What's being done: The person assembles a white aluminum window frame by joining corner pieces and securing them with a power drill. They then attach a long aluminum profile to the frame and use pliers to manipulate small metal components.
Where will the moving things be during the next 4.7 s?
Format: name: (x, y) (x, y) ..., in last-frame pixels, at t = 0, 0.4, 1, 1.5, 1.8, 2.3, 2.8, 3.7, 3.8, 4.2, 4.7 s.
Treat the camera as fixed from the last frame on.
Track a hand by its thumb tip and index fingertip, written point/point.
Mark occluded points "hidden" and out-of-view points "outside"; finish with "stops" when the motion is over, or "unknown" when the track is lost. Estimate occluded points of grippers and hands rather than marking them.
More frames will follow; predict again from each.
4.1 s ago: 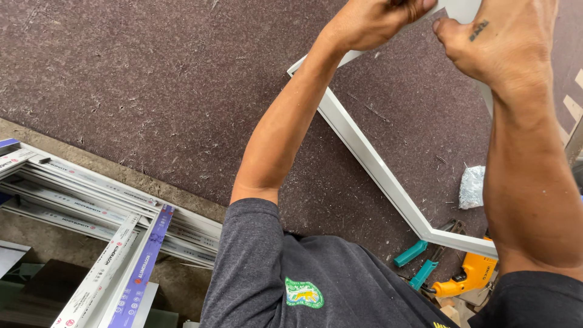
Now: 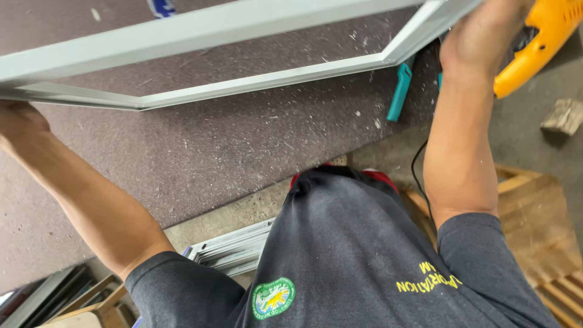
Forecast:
white aluminum window frame: (264, 59) (228, 75) (228, 63) (248, 4) outside outside (310, 6) (301, 5) (298, 4) (290, 11) (246, 19)
long white aluminum profile with blue film: (210, 32) (231, 106) (271, 127) (274, 98) (322, 95) (350, 83) (337, 92) (336, 93) (334, 94) (336, 95) (241, 118)
left hand: outside (52, 208)/(60, 199) (139, 195)/(133, 192) (358, 91)/(374, 15) (396, 78)/outside (412, 66)/outside (404, 68)/outside (405, 70)/(438, 0) (406, 69)/(437, 0) (406, 70)/(433, 5) (385, 70)/(407, 7)
right hand: outside/(490, 3) outside (385, 75)/(415, 28) (415, 52)/(451, 9) (413, 66)/(442, 29) (425, 63)/(441, 43) (438, 55)/(445, 48) (435, 63)/(443, 51) (427, 67)/(434, 59) (423, 64)/(438, 41) (402, 70)/(409, 46)

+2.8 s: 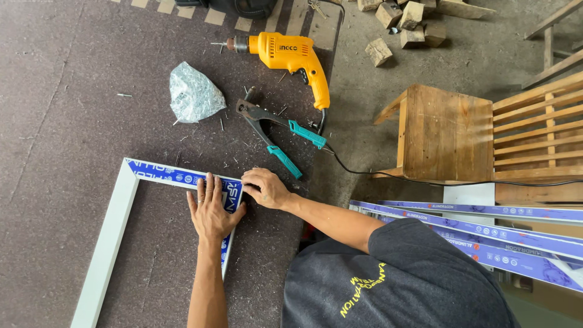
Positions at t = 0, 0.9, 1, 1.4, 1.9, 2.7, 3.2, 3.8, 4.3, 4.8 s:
white aluminum window frame: (159, 255) (157, 259) (155, 260) (156, 266) (143, 294) (145, 300) (151, 285) (147, 272) (158, 277) (180, 272)
yellow power drill: (291, 56) (291, 56) (291, 56) (291, 56) (291, 56) (291, 56) (291, 56) (293, 74) (338, 64) (247, 153)
long white aluminum profile with blue film: (225, 260) (225, 261) (225, 263) (227, 261) outside outside (201, 327) (206, 296) (209, 291) (225, 283)
left hand: (243, 207)/(215, 176) (243, 208)/(215, 178) (243, 207)/(215, 178) (244, 207)/(217, 180) (238, 217)/(212, 191) (242, 217)/(212, 192) (245, 218)/(212, 191) (245, 212)/(219, 187) (247, 208)/(224, 182) (255, 199)/(231, 174)
right hand: (243, 188)/(242, 183) (247, 192)/(243, 185) (247, 196)/(244, 191) (245, 197)/(235, 186) (246, 207)/(232, 198) (240, 204)/(236, 199) (302, 108)/(303, 91) (302, 68)/(297, 79) (388, 72)/(378, 67) (286, 147)/(254, 127)

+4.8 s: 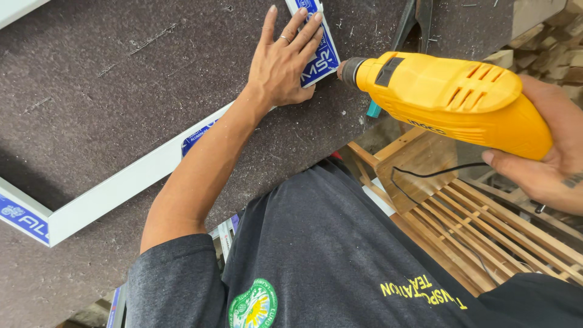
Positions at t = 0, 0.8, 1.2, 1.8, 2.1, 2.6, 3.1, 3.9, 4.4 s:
white aluminum window frame: (137, 73) (140, 84) (145, 87) (142, 85) (140, 88) (142, 88) (158, 77) (187, 68) (190, 71)
yellow power drill: (451, 98) (432, 95) (432, 94) (415, 90) (471, 112) (538, 129) (531, 79) (532, 9) outside
long white aluminum profile with blue film: (196, 141) (200, 144) (206, 144) (203, 144) (202, 147) (199, 154) (216, 142) (232, 136) (237, 135)
left hand: (308, 86)/(319, 29) (311, 88)/(323, 29) (314, 86)/(326, 31) (314, 86)/(324, 29) (310, 91)/(321, 35) (310, 92)/(314, 28) (311, 95)/(307, 43) (323, 98)/(313, 62) (340, 98)/(327, 59)
right hand: (489, 150)/(499, 82) (495, 137)/(476, 78) (496, 135)/(479, 75) (487, 134)/(465, 69) (489, 156)/(481, 94) (536, 182)/(544, 142) (498, 132)/(494, 111) (509, 20)/(513, 18) (319, 9)/outside

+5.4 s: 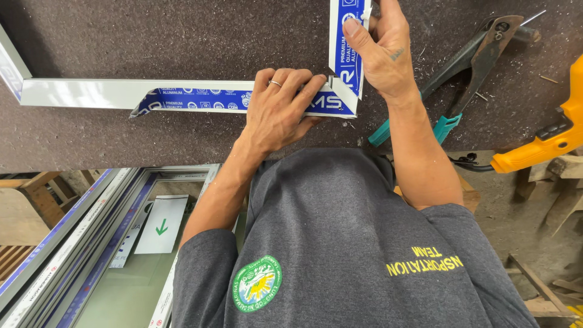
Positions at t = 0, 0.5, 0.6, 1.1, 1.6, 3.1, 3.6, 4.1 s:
white aluminum window frame: (173, 27) (172, 32) (172, 34) (167, 37) (172, 40) (211, 26) (225, 42) (260, 15)
long white aluminum profile with blue film: (189, 97) (189, 98) (187, 98) (183, 98) (184, 99) (113, 40) outside outside
left hand: (320, 119)/(322, 76) (320, 118)/(322, 77) (319, 118)/(322, 77) (316, 121)/(324, 80) (318, 120)/(326, 81) (232, 81)/(212, 23) outside unknown
right hand: (347, 25)/outside (352, 26)/outside (352, 26)/outside (352, 25)/outside (353, 28)/outside (380, 67)/(350, 27) (407, 44)/(360, 18) (346, 51)/(351, 41)

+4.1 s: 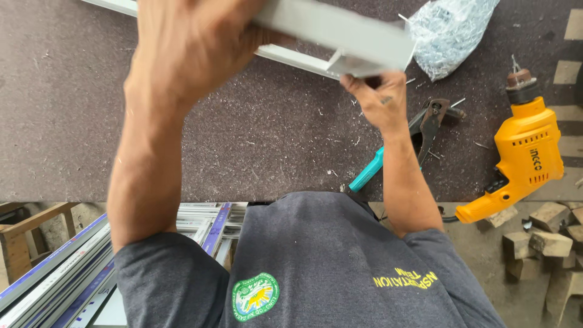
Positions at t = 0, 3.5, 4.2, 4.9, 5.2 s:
white aluminum window frame: (282, 46) hidden (347, 102) stops
long white aluminum profile with blue film: (264, 14) (237, 132) (209, 149) stops

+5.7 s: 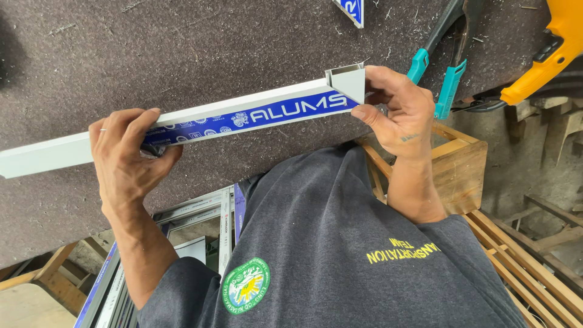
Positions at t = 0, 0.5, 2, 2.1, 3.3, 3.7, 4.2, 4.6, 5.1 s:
white aluminum window frame: (351, 11) (351, 11) (351, 11) (351, 11) (351, 11) (351, 11) outside outside outside
long white aluminum profile with blue film: (182, 128) (188, 121) (187, 92) (187, 91) (183, 87) (207, 64) (198, 59) (197, 55) (201, 52)
left hand: (175, 142)/(155, 118) (186, 140)/(171, 111) (211, 107)/(202, 70) (211, 106)/(203, 69) (225, 103)/(191, 55) (94, 118)/outside (48, 122)/outside (43, 120)/outside (48, 120)/outside
right hand: (352, 108)/(369, 70) (351, 83)/(366, 54) (354, 60)/(374, 30) (355, 59)/(376, 28) (372, 34)/(379, 14) (349, 67)/outside (359, 48)/outside (361, 37)/outside (364, 34)/outside

